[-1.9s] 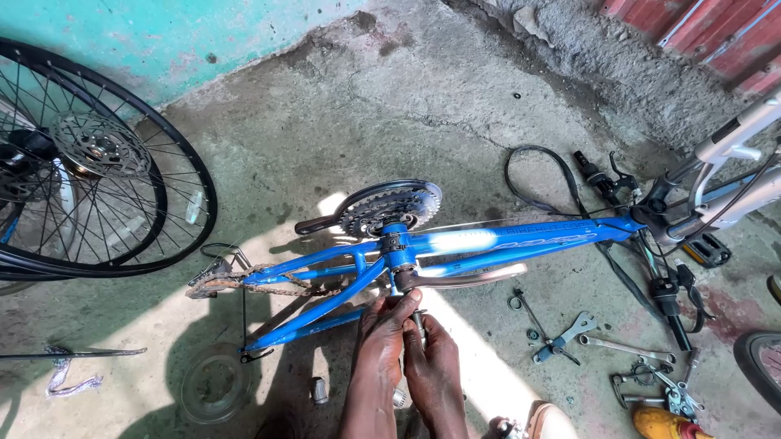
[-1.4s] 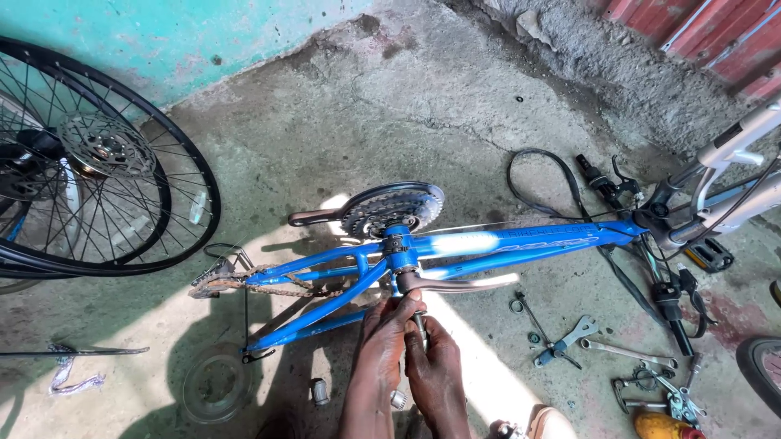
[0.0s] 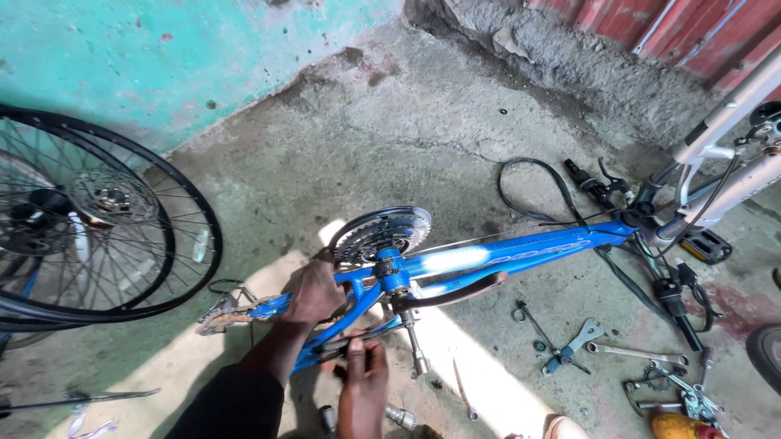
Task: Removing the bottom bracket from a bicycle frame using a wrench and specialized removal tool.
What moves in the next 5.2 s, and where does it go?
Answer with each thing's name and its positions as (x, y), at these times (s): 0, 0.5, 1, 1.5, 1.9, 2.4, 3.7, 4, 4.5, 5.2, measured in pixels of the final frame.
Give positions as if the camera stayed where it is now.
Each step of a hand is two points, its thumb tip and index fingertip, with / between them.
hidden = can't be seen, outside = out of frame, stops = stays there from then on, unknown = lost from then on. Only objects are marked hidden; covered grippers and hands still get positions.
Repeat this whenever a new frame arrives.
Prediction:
silver crank arm: (456, 294) (456, 294) (456, 294) (456, 294) (456, 294) (456, 294) (456, 294) (456, 294) (348, 324) (369, 329)
left hand: (343, 284)/(333, 281) (340, 280)/(331, 284) (332, 278)/(332, 264) (335, 279)/(332, 272) (337, 277)/(332, 261) (330, 272)/(331, 263) (334, 278)/(331, 252) (336, 281)/(335, 280) (358, 298)/(301, 319) (366, 340)/(343, 302)
right hand: (357, 341)/(346, 348) (455, 329)/(439, 309) (465, 346)/(442, 294) (425, 291)/(451, 272) (458, 293)/(476, 293) (465, 309)/(483, 288) (397, 325)/(363, 329) (383, 325)/(363, 331) (410, 323)/(412, 316) (410, 327)/(433, 314)

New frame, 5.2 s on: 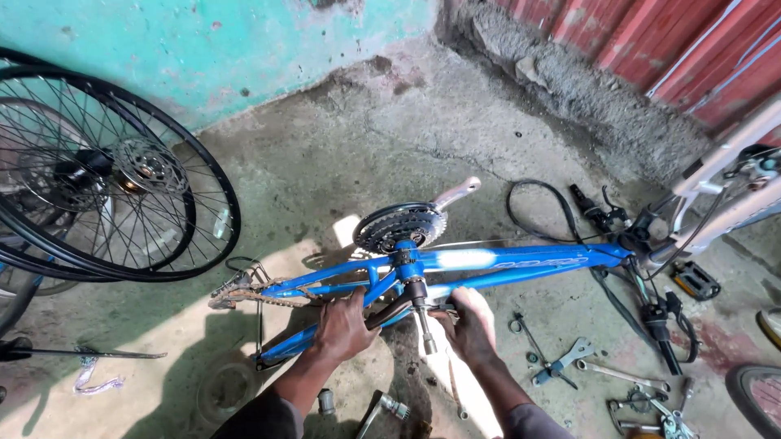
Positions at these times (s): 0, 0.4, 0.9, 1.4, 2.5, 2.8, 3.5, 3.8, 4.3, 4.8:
crank puller tool with black handle: (423, 318) (425, 315) (428, 320) (423, 306) (432, 314) (436, 308) (435, 308) (436, 307) (434, 314) (431, 306)
silver crank arm: (382, 313) (390, 305) (387, 311) (389, 311) (392, 311) (394, 308) (394, 309) (395, 307) (398, 311) (394, 306)
left hand: (376, 325)/(359, 287) (378, 323)/(362, 285) (386, 318)/(366, 291) (375, 325)/(371, 300) (379, 323)/(380, 299) (379, 323)/(378, 298) (377, 325)/(380, 304) (387, 330)/(376, 290) (387, 324)/(372, 295) (388, 317)/(374, 309)
right hand: (428, 311)/(448, 303) (415, 304)/(423, 317) (438, 318)/(416, 321) (417, 310)/(415, 323) (447, 315)/(457, 315) (452, 312)/(452, 310) (468, 297)/(471, 305) (470, 293)/(470, 296) (458, 308)/(478, 308) (452, 298)/(472, 306)

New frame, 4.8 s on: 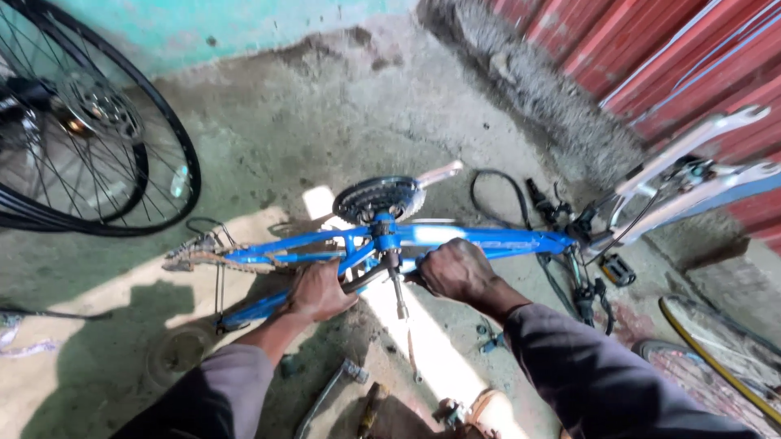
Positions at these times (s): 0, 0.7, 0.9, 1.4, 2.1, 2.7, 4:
crank puller tool with black handle: (400, 279) (396, 277) (400, 289) (406, 298) (406, 309) (404, 298) (403, 302)
chainring with crank arm: (379, 199) (379, 199) (380, 203) (389, 221) stops
left hand: (354, 289)/(340, 281) (349, 293)/(341, 274) (338, 294)/(330, 267) (338, 299)/(330, 295) (324, 288)/(329, 260) (342, 302)/(343, 290) (333, 296)/(336, 292)
right hand: (422, 272)/(441, 281) (410, 278)/(425, 265) (430, 299)/(411, 262) (426, 310)/(413, 308) (414, 324)/(412, 308) (396, 316)/(415, 315) (397, 319)/(405, 317)

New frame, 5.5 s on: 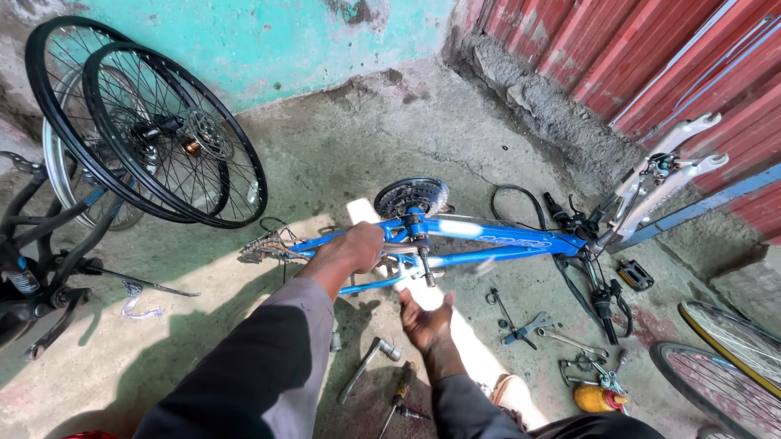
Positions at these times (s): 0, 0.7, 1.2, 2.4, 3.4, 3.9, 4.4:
right hand: (446, 305)/(407, 303) (429, 267)/(434, 275) (449, 305)/(419, 293) (452, 302)/(415, 294) (454, 291)/(410, 284) (444, 275)/(443, 283) (461, 284)/(421, 288)

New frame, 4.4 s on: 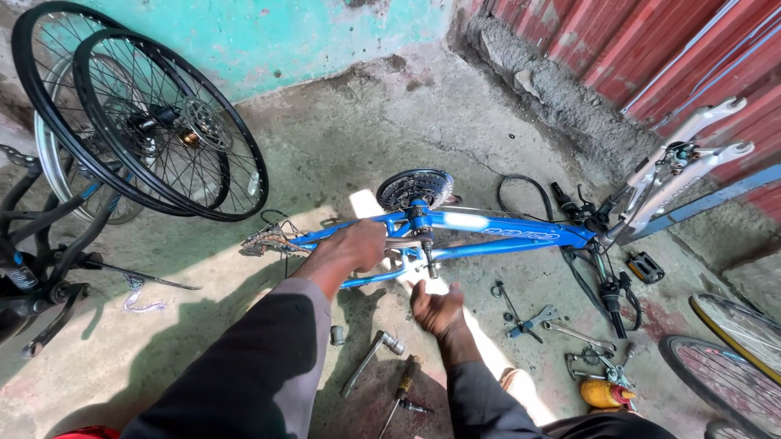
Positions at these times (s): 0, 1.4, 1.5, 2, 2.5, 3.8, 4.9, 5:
right hand: (465, 278)/(423, 282) (444, 267)/(423, 275) (462, 293)/(420, 291) (451, 265)/(453, 267) (454, 274)/(423, 275) (444, 311)/(425, 316) (455, 314)/(441, 316) (462, 293)/(454, 299)

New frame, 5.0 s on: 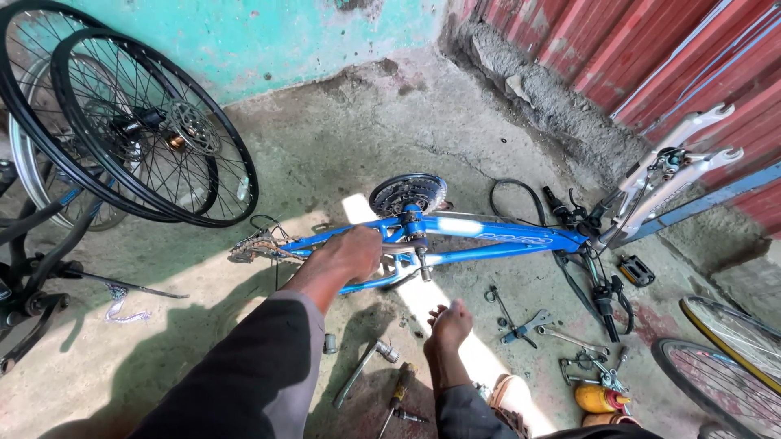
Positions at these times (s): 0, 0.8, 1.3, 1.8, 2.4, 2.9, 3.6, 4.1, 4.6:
right hand: (457, 298)/(449, 304) (428, 317)/(407, 318) (419, 262)/(430, 269) (425, 321)/(414, 327) (419, 266)/(424, 271) (449, 291)/(439, 298) (436, 284)/(414, 286) (435, 269)/(442, 275) (426, 289)/(411, 291)

